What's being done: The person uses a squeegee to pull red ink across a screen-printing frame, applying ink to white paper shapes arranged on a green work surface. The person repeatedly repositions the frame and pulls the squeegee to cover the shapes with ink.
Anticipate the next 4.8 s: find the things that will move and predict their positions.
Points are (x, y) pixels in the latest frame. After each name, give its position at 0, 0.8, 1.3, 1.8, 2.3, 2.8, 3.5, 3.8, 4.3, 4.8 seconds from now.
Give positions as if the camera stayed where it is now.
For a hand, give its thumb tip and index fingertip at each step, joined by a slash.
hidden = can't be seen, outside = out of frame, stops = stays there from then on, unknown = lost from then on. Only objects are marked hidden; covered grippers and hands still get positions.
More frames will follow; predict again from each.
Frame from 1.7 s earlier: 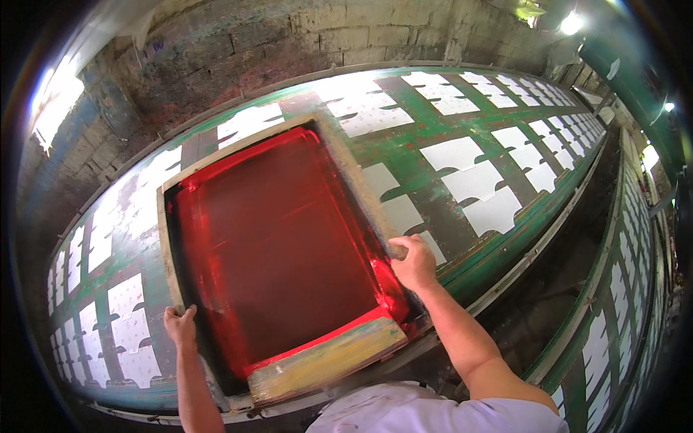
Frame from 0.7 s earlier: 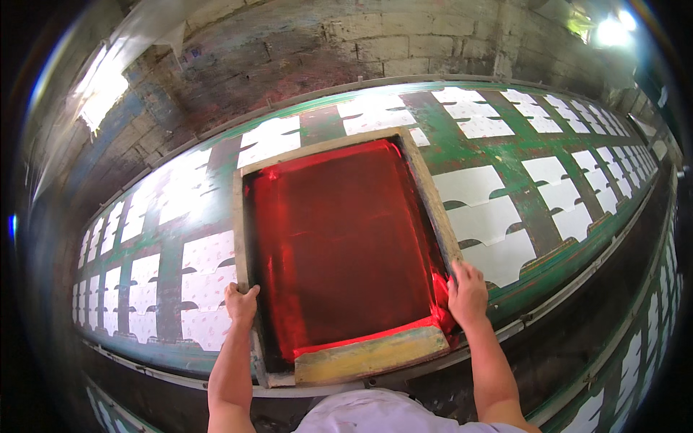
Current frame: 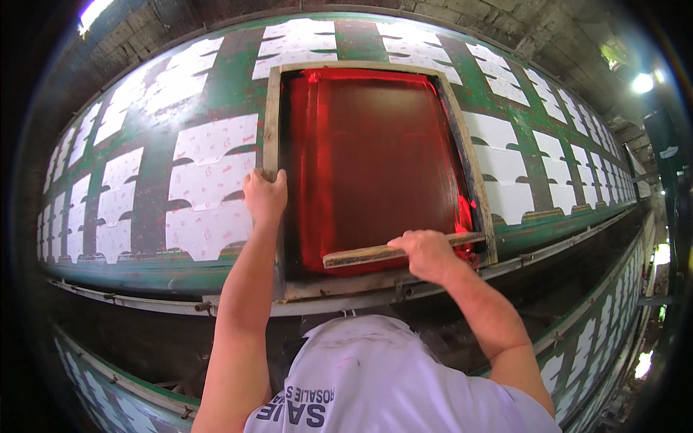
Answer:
wooden screen-printing frame with red mesh: (377, 168) (370, 163) (368, 161) (365, 156) (372, 168) (375, 168) (387, 161) (380, 162) (384, 159) (443, 152)
wooden squeegee: (403, 250) (392, 204) (372, 96) (374, 77) (386, 144) (399, 250) (403, 264) stops
left hand: (282, 172)/(263, 175) (278, 169)/(263, 175) (269, 179)/(259, 185) (267, 181)/(259, 186) (271, 173)/(258, 174) (283, 173)/(262, 170) (269, 173)/(248, 182) (267, 177)/(247, 186) (261, 187)/(245, 190) (324, 166)/(310, 169)
right hand: (410, 253)/(394, 245) (399, 209)/(381, 198) (373, 97)/(361, 93) (380, 78)/(365, 74) (391, 149)/(379, 144) (402, 253)/(387, 246) (468, 226)/(476, 207) (466, 219)/(477, 195) (476, 215)/(482, 194) (516, 199)/(519, 183)

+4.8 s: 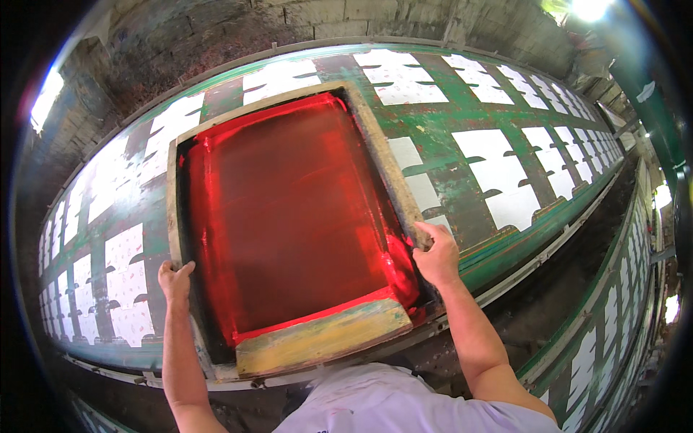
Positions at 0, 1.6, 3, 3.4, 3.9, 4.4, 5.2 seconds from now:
wooden screen-printing frame with red mesh: (290, 222) (376, 208) (372, 206) (370, 208) (377, 209) (381, 214) (388, 202)
wooden squeegee: (324, 337) (425, 300) (363, 133) (357, 114) (390, 182) (432, 295) (479, 280)
left hand: (190, 263)/(180, 269) (298, 264)/(276, 258) (289, 270)/(266, 261) (288, 271)/(266, 263) (287, 263)/(266, 256) (288, 253)/(266, 247) (271, 257)/(252, 268)
right hand: (417, 248)/(418, 224) (444, 300)/(427, 297) (371, 135)/(353, 132) (366, 116)/(351, 114) (397, 187)/(381, 184) (431, 290)/(418, 286) (477, 240)/(483, 218)

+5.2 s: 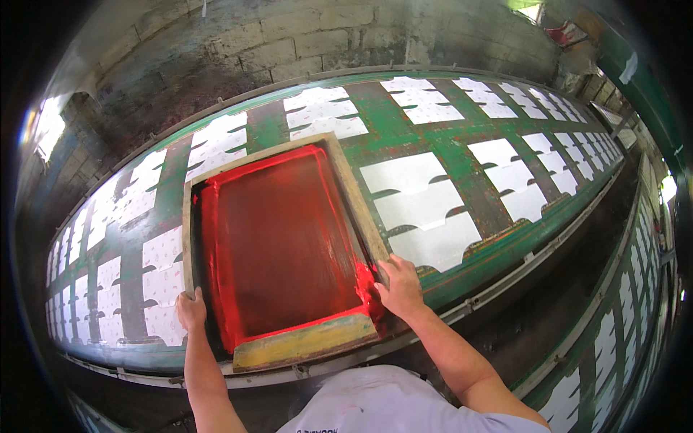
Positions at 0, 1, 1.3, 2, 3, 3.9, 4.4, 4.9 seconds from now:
wooden screen-printing frame with red mesh: (279, 247) (301, 236) (352, 219) (410, 204) (406, 209) (409, 208) (402, 206) (404, 211)
wooden squeegee: (305, 341) (305, 341) (305, 341) (305, 341) (456, 287) (415, 183) (388, 130) (394, 139)
left hand: (197, 289)/(187, 297) (207, 291)/(195, 295) (252, 276)/(238, 281) (331, 263)/(313, 266) (350, 246)/(332, 246) (339, 253)/(322, 254) (334, 260)/(323, 260) (330, 259)/(320, 262)
right hand: (376, 284)/(381, 260) (402, 247)/(399, 229) (451, 232)/(448, 219) (497, 223)/(496, 210) (473, 274)/(458, 272) (417, 190)/(404, 189) (389, 133)/(376, 132) (396, 145)/(388, 146)

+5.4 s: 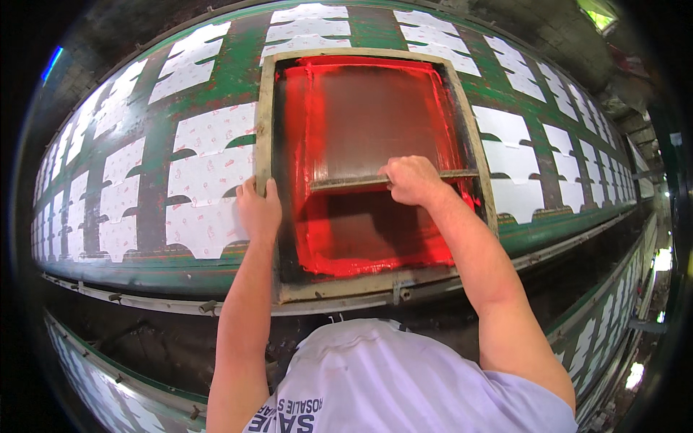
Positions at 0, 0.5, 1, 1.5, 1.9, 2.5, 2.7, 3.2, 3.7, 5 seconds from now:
wooden screen-printing frame with red mesh: (370, 168) (378, 164) (370, 159) (380, 158) (387, 156) (468, 149) (492, 155) (507, 159) (486, 167) (501, 163)
wooden squeegee: (394, 180) (397, 263) (406, 266) (406, 266) (406, 266) (406, 266) (406, 266) (406, 266) (500, 252) (540, 211)
left hand: (269, 181)/(253, 179) (276, 179)/(254, 179) (264, 177)/(239, 189) (264, 190)/(241, 193) (257, 198)/(239, 198) (346, 178)/(327, 176) (390, 182)/(373, 181) (417, 182)/(402, 184) (433, 180)/(415, 181) (451, 171)/(426, 164)
right hand: (397, 183)/(385, 178) (388, 273)/(387, 258) (459, 238)/(463, 224) (471, 210)/(486, 184) (483, 207)/(491, 183) (532, 197)/(538, 178) (544, 199)/(549, 183) (551, 199)/(556, 185) (539, 253)/(533, 244) (542, 212)/(534, 207)

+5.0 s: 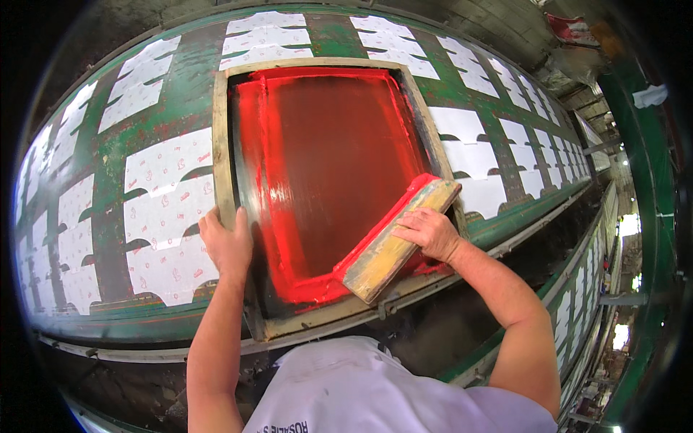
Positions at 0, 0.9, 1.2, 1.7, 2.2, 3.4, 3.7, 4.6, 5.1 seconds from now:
wooden screen-printing frame with red mesh: (330, 179) (331, 166) (330, 164) (324, 164) (332, 178) (332, 171) (325, 166) (336, 180) (339, 174)
wooden squeegee: (398, 238) (329, 110) (340, 96) (307, 79) (324, 169) (347, 134) (340, 79) (377, 191) (367, 269)
left hand: (241, 211)/(215, 207) (236, 223)/(219, 217) (237, 222)/(217, 217) (237, 222)/(218, 217) (211, 215)/(215, 215) (216, 218)/(215, 216) (216, 226)/(214, 224) (222, 206)/(219, 209) (234, 204)/(210, 213)
right hand: (411, 235)/(396, 230) (337, 107)/(323, 101) (357, 94)/(337, 91) (315, 76)/(298, 74) (333, 167)/(313, 168) (361, 129)/(343, 123) (351, 75)/(336, 72) (382, 202)/(383, 195) (374, 294)/(378, 272)

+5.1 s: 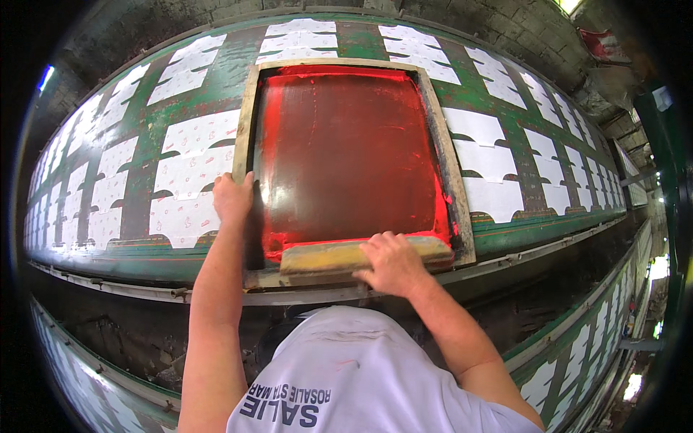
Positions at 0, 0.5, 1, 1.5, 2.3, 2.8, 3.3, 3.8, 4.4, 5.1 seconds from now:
wooden screen-printing frame with red mesh: (349, 160) (357, 159) (354, 162) (395, 151) (479, 164) (485, 162) (476, 161) (483, 163) (482, 165) (472, 156)
wooden squeegee: (366, 257) (360, 271) (360, 271) (360, 271) (360, 271) (360, 271) (486, 242) (499, 242) (470, 177) (449, 93)
left hand: (250, 173)/(230, 180) (240, 174)/(220, 187) (241, 191)/(222, 193) (255, 179)/(244, 182) (396, 182)/(380, 184) (401, 180)/(383, 181) (417, 172)/(397, 173) (425, 160)/(403, 160) (418, 165)/(400, 162) (412, 173)/(400, 172)
right hand: (360, 273)/(367, 251) (444, 212)/(454, 190) (449, 205)/(459, 185) (480, 190)/(485, 174) (532, 203)/(537, 191) (537, 206)/(539, 194) (517, 236)/(508, 229) (518, 241)/(508, 233) (491, 173)/(483, 166) (469, 90)/(456, 84)

